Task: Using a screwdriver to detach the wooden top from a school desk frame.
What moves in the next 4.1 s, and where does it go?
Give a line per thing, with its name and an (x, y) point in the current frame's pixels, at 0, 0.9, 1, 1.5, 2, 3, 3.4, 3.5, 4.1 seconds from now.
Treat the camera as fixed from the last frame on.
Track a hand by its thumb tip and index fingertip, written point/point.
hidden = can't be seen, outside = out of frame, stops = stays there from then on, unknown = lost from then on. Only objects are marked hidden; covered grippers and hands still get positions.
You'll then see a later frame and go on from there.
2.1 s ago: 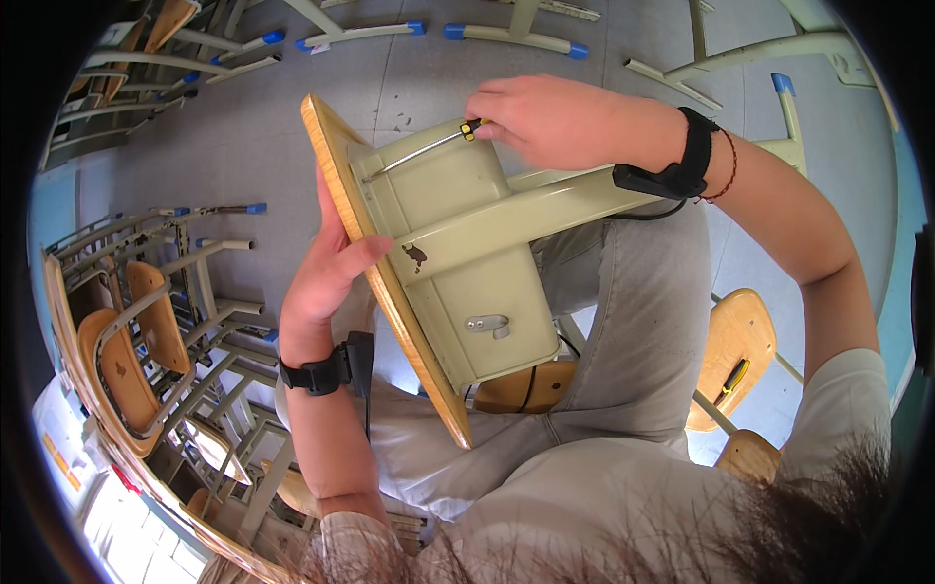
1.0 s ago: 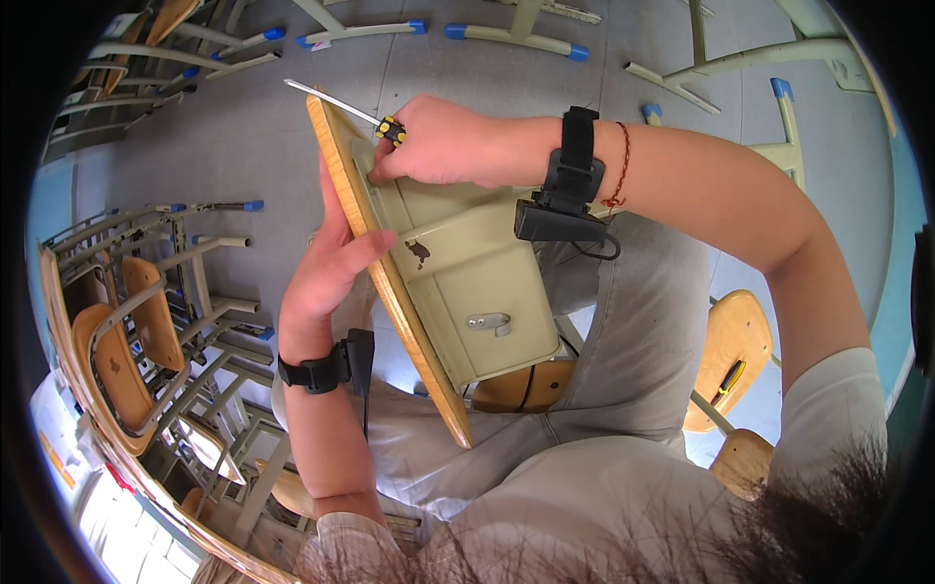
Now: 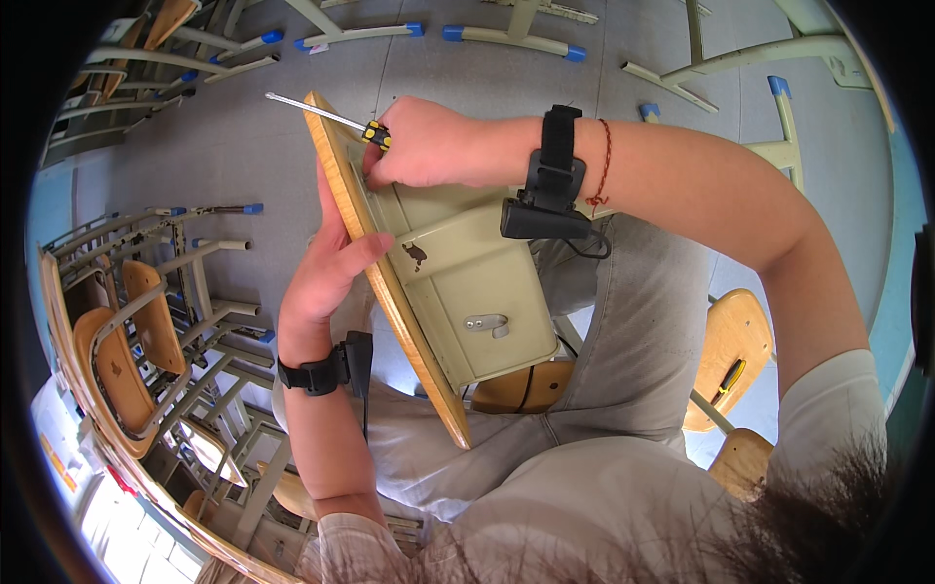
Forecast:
yellow and black screwdriver: (373, 133) (370, 127) (370, 127) (384, 117) (410, 60) (376, 77) (408, 35) (447, 22) (518, 209)
left hand: (386, 235)/(338, 143) (386, 234)/(358, 147) (385, 233)/(357, 146) (386, 235)/(333, 147) (397, 248)/(336, 155) (398, 270)/(341, 172) (394, 252)/(335, 159) (404, 239)/(346, 151) (384, 222)/(338, 140)
right hand: (373, 179)/(381, 169) (376, 177)/(380, 169) (376, 178)/(378, 169) (400, 147)/(407, 138) (423, 80)/(433, 75) (387, 85)/(393, 90) (420, 48)/(438, 49) (460, 35)/(481, 36) (529, 226)/(540, 208)

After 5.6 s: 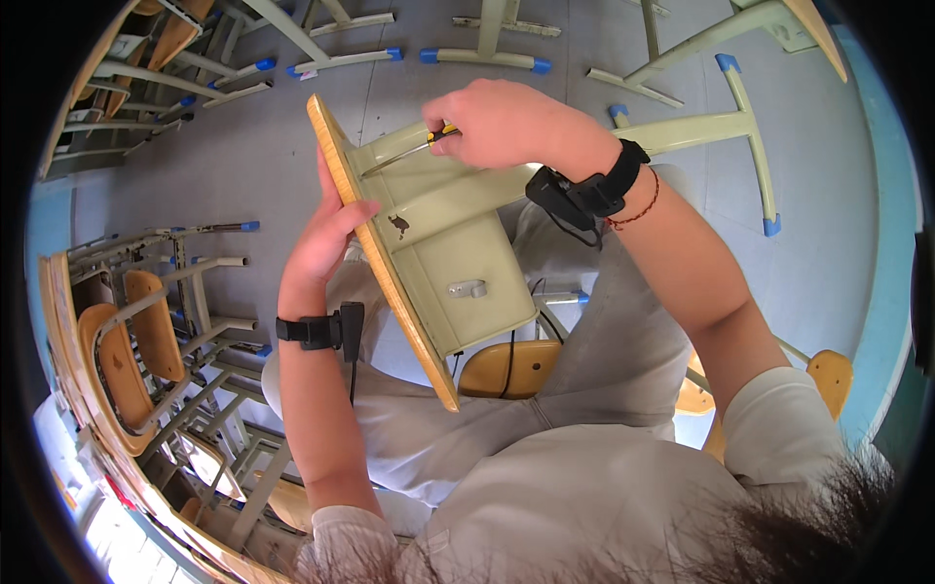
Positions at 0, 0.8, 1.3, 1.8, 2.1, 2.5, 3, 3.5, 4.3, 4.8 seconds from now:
yellow and black screwdriver: (435, 137) (433, 144) (443, 150) (445, 144) (445, 143) (442, 145) (436, 149) (415, 159) stops
school desk with wooden top and beige metal frame: (437, 213) (427, 232) (431, 223) stops
left hand: (373, 201)/(331, 141) (363, 225)/(339, 170) (372, 210)/(346, 154) unknown
right hand: (441, 145)/(448, 131) (447, 148)/(447, 135) (445, 157)/(468, 148) (454, 146)/(469, 139) (458, 149)/(473, 133) (436, 155)/(481, 148) (427, 146)/(482, 149) (431, 151)/(473, 140) (422, 155)/(477, 148) (422, 154)/(481, 158)

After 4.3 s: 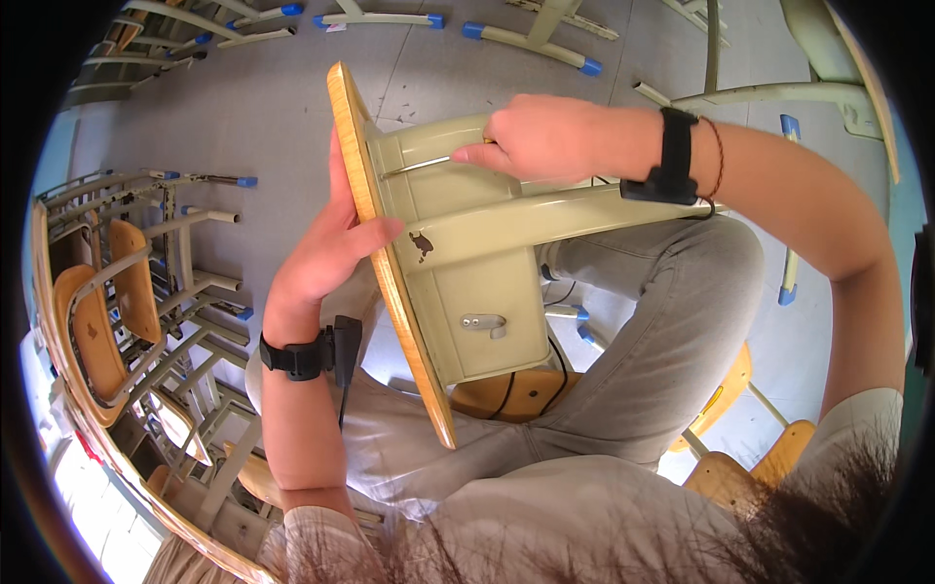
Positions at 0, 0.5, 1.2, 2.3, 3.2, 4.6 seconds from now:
right hand: (461, 157)/(522, 159) (462, 156)/(527, 174) (469, 159)/(514, 140) (457, 159)/(516, 170) (457, 168)/(512, 180) (470, 144)/(527, 143)

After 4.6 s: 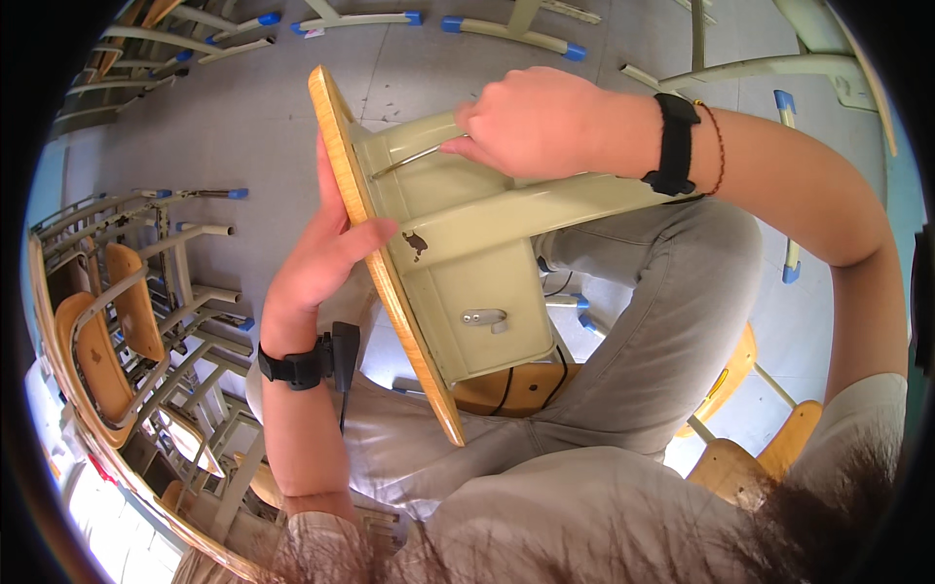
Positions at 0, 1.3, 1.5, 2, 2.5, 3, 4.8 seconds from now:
yellow and black screwdriver: (437, 149) (486, 162) (484, 145) (487, 167) (489, 147) (485, 158) (444, 159)
right hand: (451, 142)/(510, 135) (469, 153)/(519, 176) (466, 139)/(519, 145) (509, 182)/(530, 180) (499, 157)/(535, 154) (488, 159)/(537, 174) (457, 163)/(513, 165)

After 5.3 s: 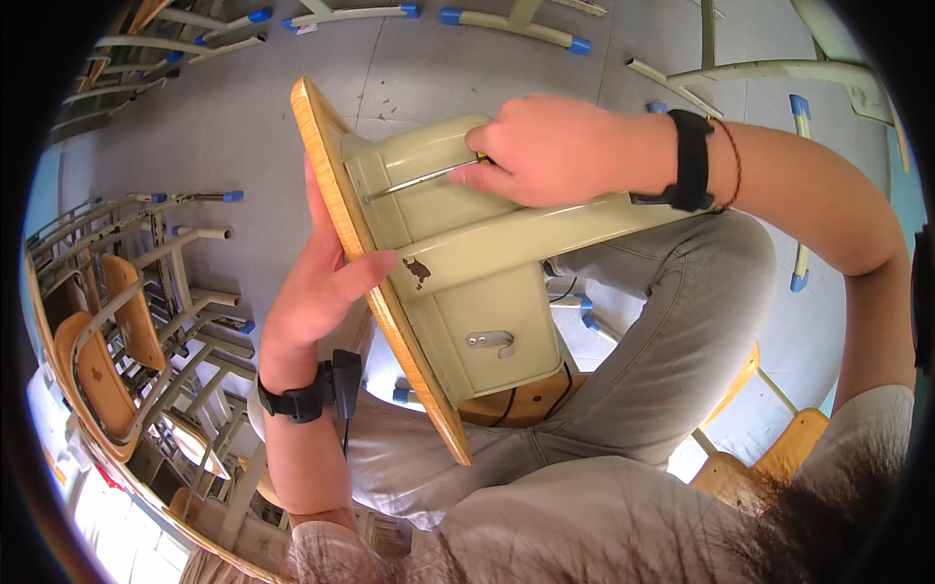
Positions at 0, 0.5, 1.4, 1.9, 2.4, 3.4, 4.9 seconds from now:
yellow and black screwdriver: (470, 164) (442, 174) (431, 174) (444, 185) (420, 187) (420, 182) (429, 193)
school desk with wooden top and beige metal frame: (456, 258) (460, 256) (453, 258) (420, 268) (401, 274) stops
left hand: (388, 252)/(324, 149) (390, 252)/(327, 144) (375, 255)/(320, 154) (342, 271)/(312, 178) (325, 282)/(299, 189) stops
right hand: (460, 168)/(513, 157) (453, 176)/(523, 180) (449, 180)/(491, 159) (475, 199)/(490, 188) (436, 197)/(485, 181) (425, 196)/(457, 171) (449, 198)/(470, 197)

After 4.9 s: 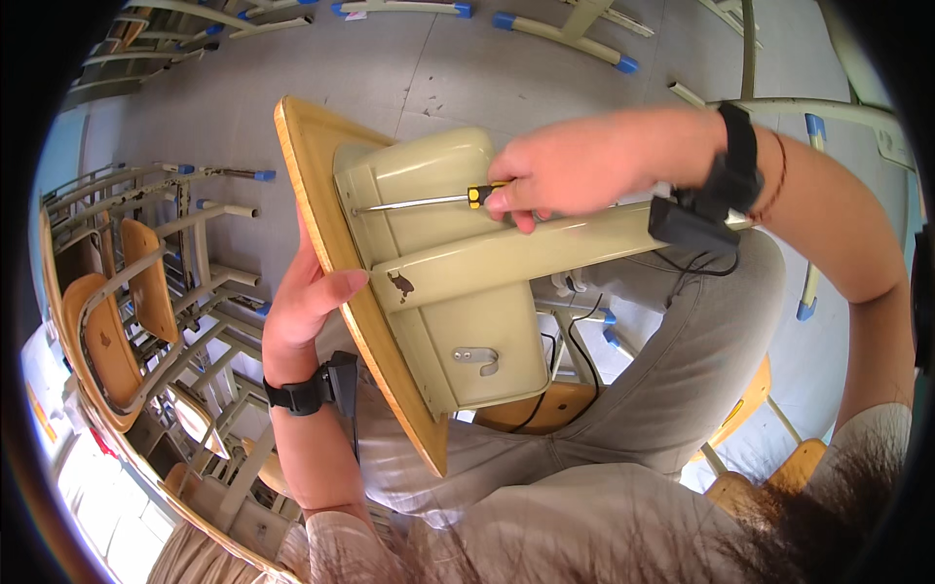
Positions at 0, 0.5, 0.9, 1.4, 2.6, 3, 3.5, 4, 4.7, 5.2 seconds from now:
yellow and black screwdriver: (478, 197) (473, 185) (475, 193) (475, 189) (472, 186) (469, 169) (466, 168) (468, 165) (494, 177) (490, 170)
right hand: (499, 204)/(518, 205) (531, 194)/(517, 176) (533, 205)/(542, 192) (538, 192)/(524, 176) (471, 185)/(515, 204) (479, 177)/(512, 170) (492, 183)/(510, 164) (475, 182)/(512, 163) (522, 198)/(538, 187) (533, 178)/(547, 165)

